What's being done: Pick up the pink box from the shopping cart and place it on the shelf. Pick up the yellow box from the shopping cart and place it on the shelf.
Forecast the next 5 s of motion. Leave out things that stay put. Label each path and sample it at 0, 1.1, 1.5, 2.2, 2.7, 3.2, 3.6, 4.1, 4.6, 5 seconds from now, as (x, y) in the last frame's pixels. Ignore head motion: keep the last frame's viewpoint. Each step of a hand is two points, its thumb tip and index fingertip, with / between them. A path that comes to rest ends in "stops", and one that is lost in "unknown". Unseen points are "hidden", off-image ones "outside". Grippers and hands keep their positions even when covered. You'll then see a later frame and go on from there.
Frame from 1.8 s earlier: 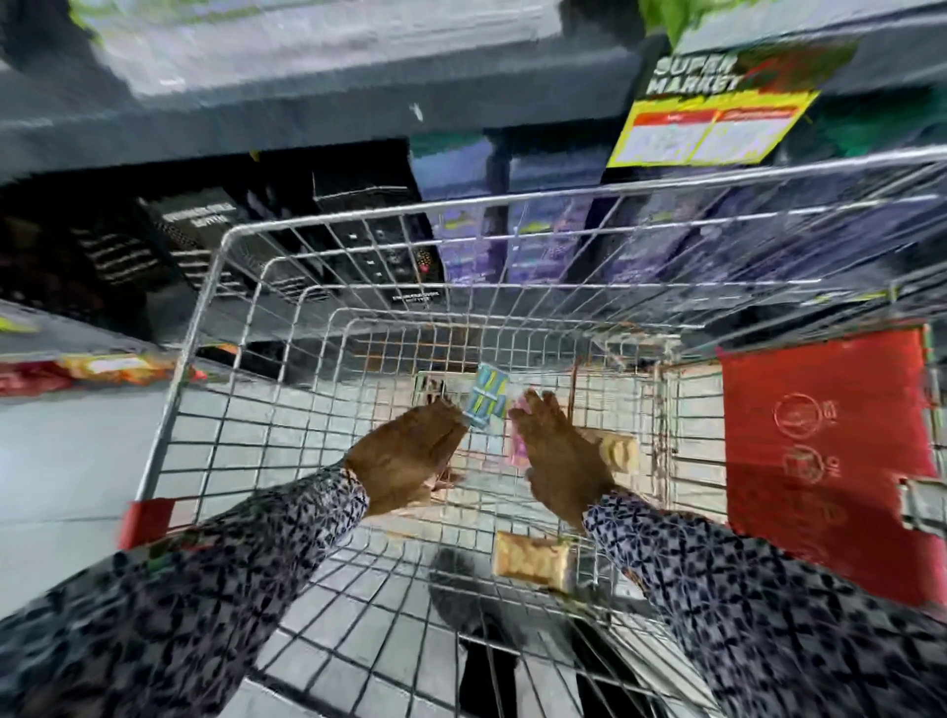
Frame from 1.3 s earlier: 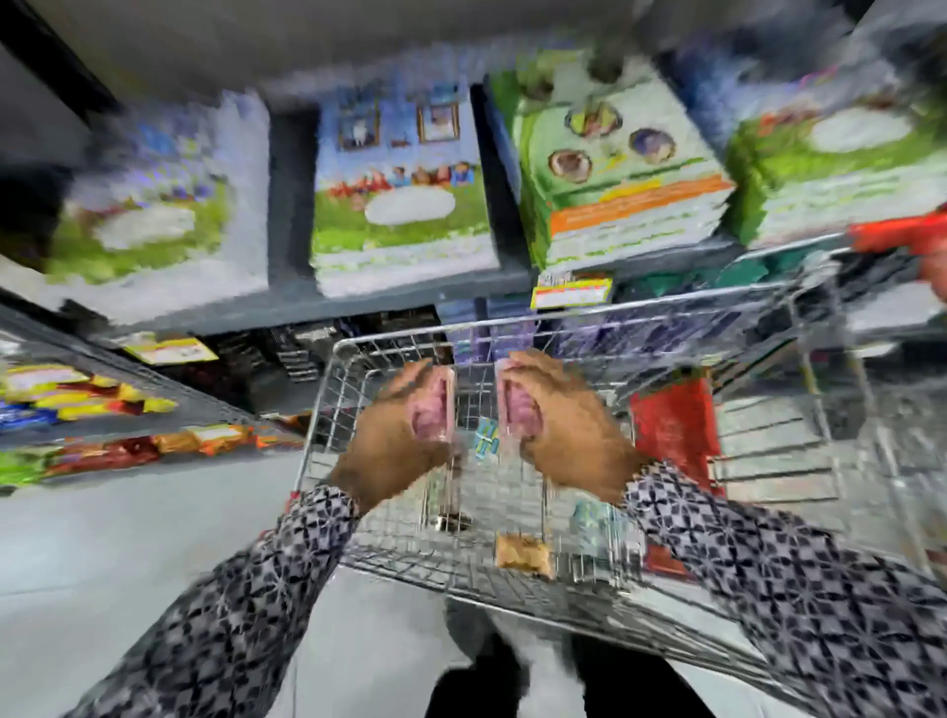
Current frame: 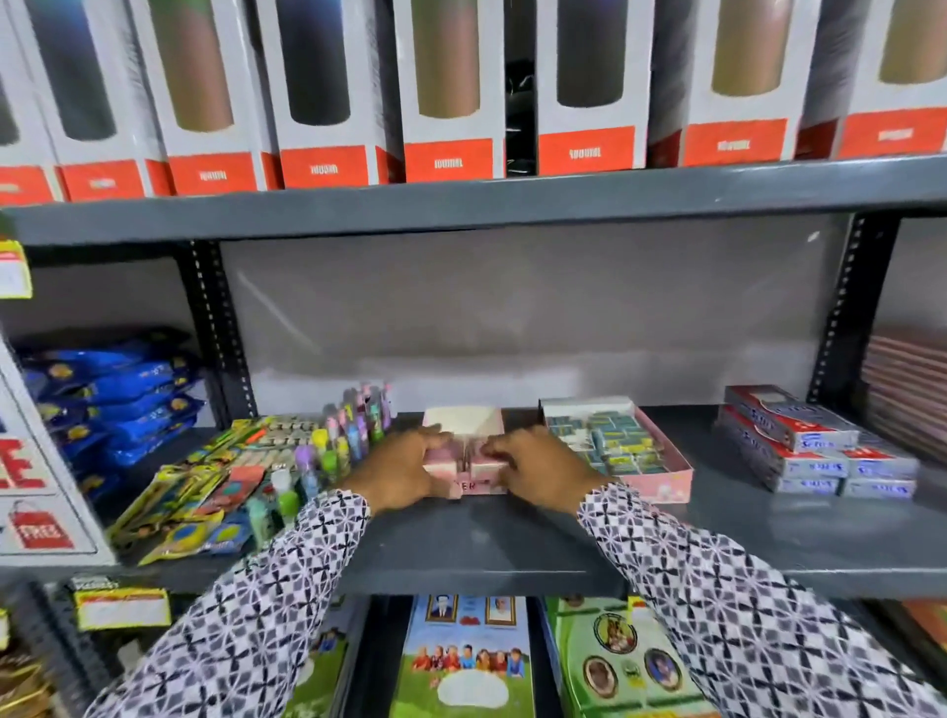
small yellow box: outside outside outside outside outside outside outside outside (432, 474) (443, 445)
small yellow box: outside outside outside outside outside outside outside outside (479, 478) (483, 446)
left hand: (453, 497)/(458, 448) (439, 625)/(423, 539) outside unknown
right hand: (502, 478)/(484, 458) (473, 668)/(511, 548) outside outside outside outside outside outside (475, 525)/(469, 467) (489, 483)/(472, 441)

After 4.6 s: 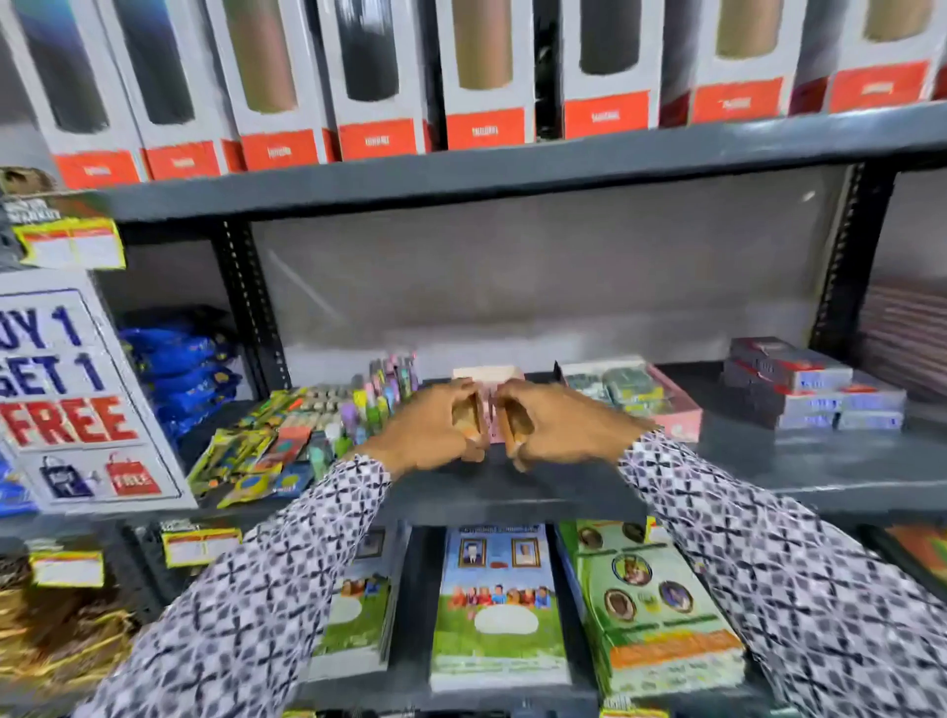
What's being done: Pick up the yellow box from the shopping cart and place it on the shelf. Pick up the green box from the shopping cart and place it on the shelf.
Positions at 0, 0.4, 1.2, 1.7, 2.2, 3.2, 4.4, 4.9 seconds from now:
small yellow box: (469, 415) (473, 397) (479, 393) (463, 387) stops
small yellow box: (512, 416) (510, 396) (499, 391) (501, 382) stops
left hand: (477, 453)/(487, 405) (481, 424)/(476, 378) (476, 395)/(481, 366) outside/(540, 661) outside outside outside outside
right hand: (512, 453)/(502, 407) (517, 425)/(500, 390) (511, 406)/(502, 365) outside/(615, 694) outside outside outside outside

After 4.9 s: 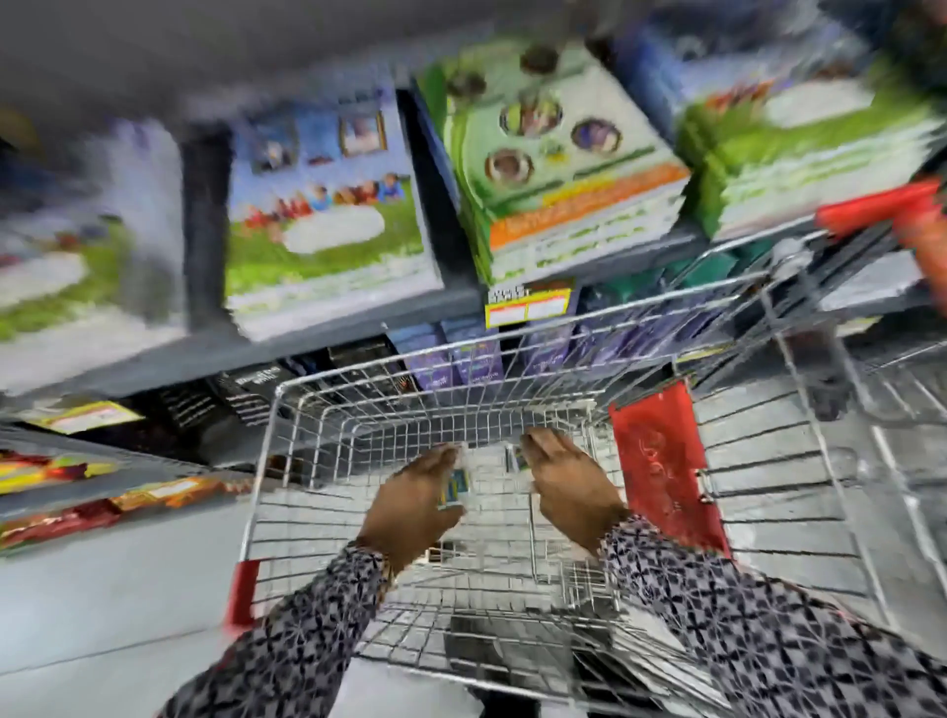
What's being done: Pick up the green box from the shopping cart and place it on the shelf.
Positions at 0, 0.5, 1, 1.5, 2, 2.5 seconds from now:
small green and blue box: (456, 483) hidden hidden hidden outside outside

